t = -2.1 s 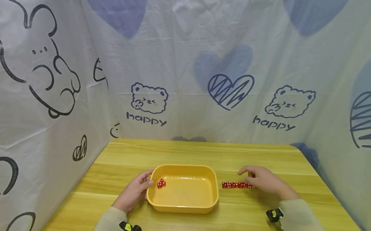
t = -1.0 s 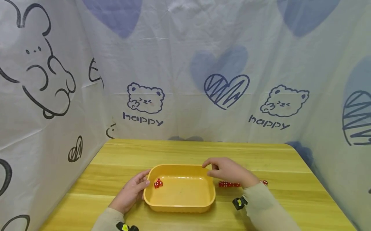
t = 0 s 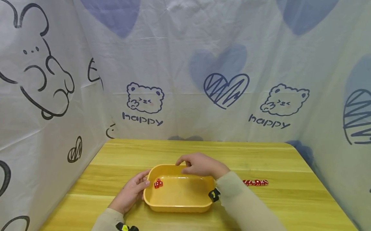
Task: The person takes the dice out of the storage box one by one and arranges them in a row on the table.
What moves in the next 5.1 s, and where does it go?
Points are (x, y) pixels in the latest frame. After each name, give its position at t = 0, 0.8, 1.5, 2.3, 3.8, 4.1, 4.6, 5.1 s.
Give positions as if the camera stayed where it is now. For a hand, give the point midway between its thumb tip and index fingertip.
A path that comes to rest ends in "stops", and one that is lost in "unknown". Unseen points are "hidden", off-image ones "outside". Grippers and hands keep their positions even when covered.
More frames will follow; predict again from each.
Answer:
larger red die: (157, 185) (157, 185) (157, 185) (157, 185) (163, 184) (166, 177) (180, 168) (199, 164)
right hand: (178, 167) (169, 172) (164, 180) (160, 187) (163, 182) (166, 175) (178, 166) (196, 163)

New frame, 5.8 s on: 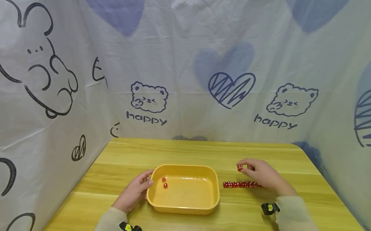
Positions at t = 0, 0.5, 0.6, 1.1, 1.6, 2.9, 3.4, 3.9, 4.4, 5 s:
larger red die: (240, 167) (262, 172) (265, 172) (276, 179) (276, 183) stops
right hand: (234, 165) (254, 167) (257, 169) (267, 174) (267, 179) (266, 177) (257, 172) (236, 173) (217, 173) (195, 170)

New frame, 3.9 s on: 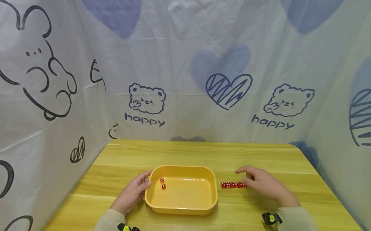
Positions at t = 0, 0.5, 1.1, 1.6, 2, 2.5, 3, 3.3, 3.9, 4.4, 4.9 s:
small red die: (162, 181) (162, 181) (162, 181) (162, 181) (162, 181) (162, 181) (163, 184) (164, 186) (167, 190) (167, 186) (170, 178)
right hand: (234, 173) (215, 173) (193, 171) (180, 168) (171, 172) (165, 178) (165, 182) (166, 185) (167, 188) (166, 183) (169, 176)

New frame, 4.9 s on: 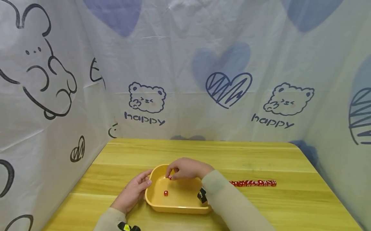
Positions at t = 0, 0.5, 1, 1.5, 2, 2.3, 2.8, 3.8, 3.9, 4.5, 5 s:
small red die: (170, 177) (178, 170) (189, 165) (205, 164) (225, 166) (240, 169) (260, 173) (278, 180) stops
right hand: (169, 175) (175, 168) (186, 163) (201, 162) (220, 163) (234, 165) (252, 169) (269, 175) (269, 176) stops

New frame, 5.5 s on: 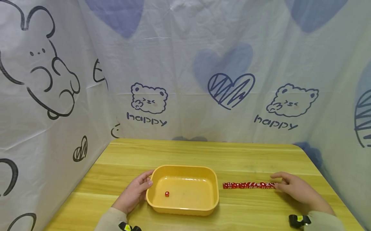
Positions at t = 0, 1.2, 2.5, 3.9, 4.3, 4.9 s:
right hand: (265, 177) (219, 175) (178, 172) (168, 191) (171, 193) (171, 193)

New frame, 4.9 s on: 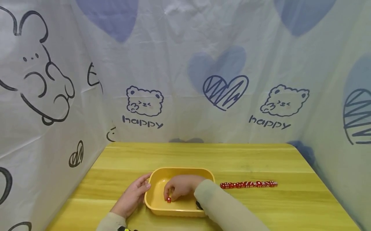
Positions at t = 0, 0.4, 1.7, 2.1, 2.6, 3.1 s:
small red die: (169, 200) (168, 199) (202, 170) (229, 171) (256, 173) (278, 180)
right hand: (169, 195) (169, 195) (199, 167) (225, 168) (251, 170) (269, 176)

